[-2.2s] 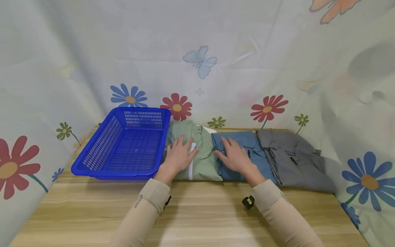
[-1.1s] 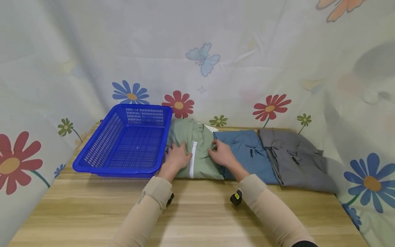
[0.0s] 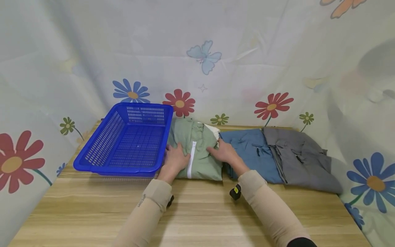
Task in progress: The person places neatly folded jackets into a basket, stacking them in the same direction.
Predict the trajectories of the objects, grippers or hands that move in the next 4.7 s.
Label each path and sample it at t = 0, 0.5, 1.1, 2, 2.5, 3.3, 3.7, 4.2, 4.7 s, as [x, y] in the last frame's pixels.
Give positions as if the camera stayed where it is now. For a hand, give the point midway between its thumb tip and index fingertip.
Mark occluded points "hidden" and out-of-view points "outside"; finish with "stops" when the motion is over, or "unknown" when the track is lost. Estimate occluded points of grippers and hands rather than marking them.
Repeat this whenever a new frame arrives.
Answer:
green folded jacket: [196, 150] [196, 150] [197, 152] [204, 155] [207, 151] [205, 140] [200, 138] [187, 135] [171, 131]
left hand: [180, 147] [180, 145] [179, 142] [183, 145] [185, 142] [180, 131] [177, 130] [164, 127] [150, 123]
right hand: [209, 142] [208, 139] [206, 138] [212, 142] [214, 139] [214, 130] [210, 126] [200, 124] [186, 122]

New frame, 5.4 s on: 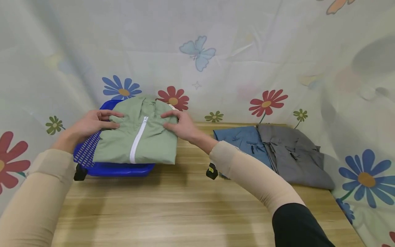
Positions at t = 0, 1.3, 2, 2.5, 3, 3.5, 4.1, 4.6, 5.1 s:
green folded jacket: [139, 131] [124, 139] stops
blue folded jacket: [246, 148] [246, 148] [246, 148] [246, 148] [246, 148] [246, 148] [237, 152] [230, 152] [225, 154]
left hand: [121, 121] [100, 115] [123, 118] [144, 125] [171, 137] [190, 153] [198, 155] [197, 147] [197, 145]
right hand: [160, 121] [151, 123] [168, 132] [183, 142] [214, 146] [234, 146] [228, 147] [219, 147] [214, 147]

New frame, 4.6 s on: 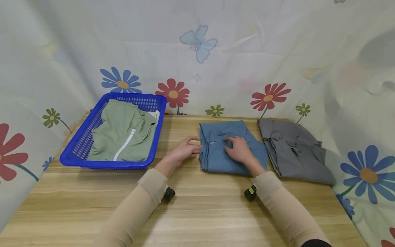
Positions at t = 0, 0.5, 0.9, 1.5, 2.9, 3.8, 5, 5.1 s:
blue folded jacket: [230, 148] [224, 148] [222, 149] [222, 148] [216, 151] [214, 155] [206, 145] [204, 143]
left hand: [197, 142] [197, 140] [196, 139] [197, 138] [190, 145] [190, 147] [181, 134] [179, 133]
right hand: [220, 142] [214, 142] [230, 137] [241, 143] [233, 141] [230, 147] [225, 137] [222, 135]

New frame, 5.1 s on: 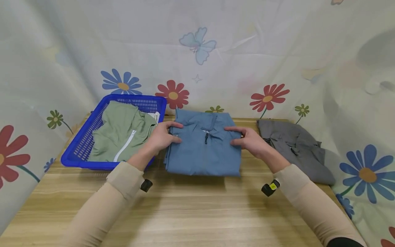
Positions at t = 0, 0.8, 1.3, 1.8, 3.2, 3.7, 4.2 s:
blue folded jacket: [204, 143] [182, 135] [162, 134] [145, 130] [121, 134] stops
left hand: [179, 133] [156, 126] [139, 123] [123, 121] [98, 117] [106, 116] [120, 117]
right hand: [222, 135] [202, 126] [186, 124] [169, 120] [150, 116] [164, 119] [174, 126]

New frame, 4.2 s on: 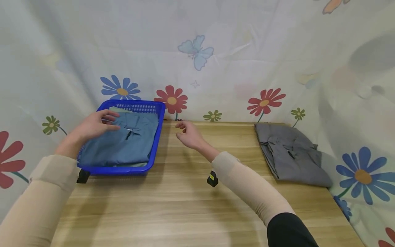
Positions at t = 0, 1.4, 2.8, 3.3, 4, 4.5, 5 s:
gray folded jacket: [291, 154] [291, 154] [290, 153] [283, 154] [263, 154] [248, 155] [234, 157]
left hand: [120, 121] [153, 135] [180, 159] [189, 170] [192, 169] [195, 165] [196, 159]
right hand: [174, 130] [225, 147] [280, 145] [273, 146] [254, 146] [241, 146] [229, 149]

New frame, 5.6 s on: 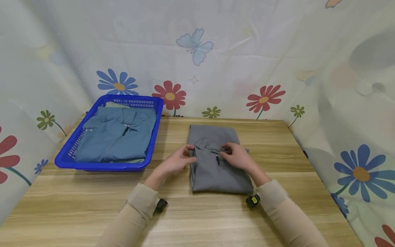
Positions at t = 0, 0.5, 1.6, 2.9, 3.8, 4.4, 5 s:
gray folded jacket: [218, 158] [215, 159] [214, 162] [198, 153] [165, 143] [147, 135] [128, 130]
left hand: [192, 151] [187, 145] [193, 151] [175, 134] [144, 124] [128, 118] [111, 113]
right hand: [216, 149] [229, 143] [226, 154] [212, 143] [183, 131] [168, 124] [150, 118]

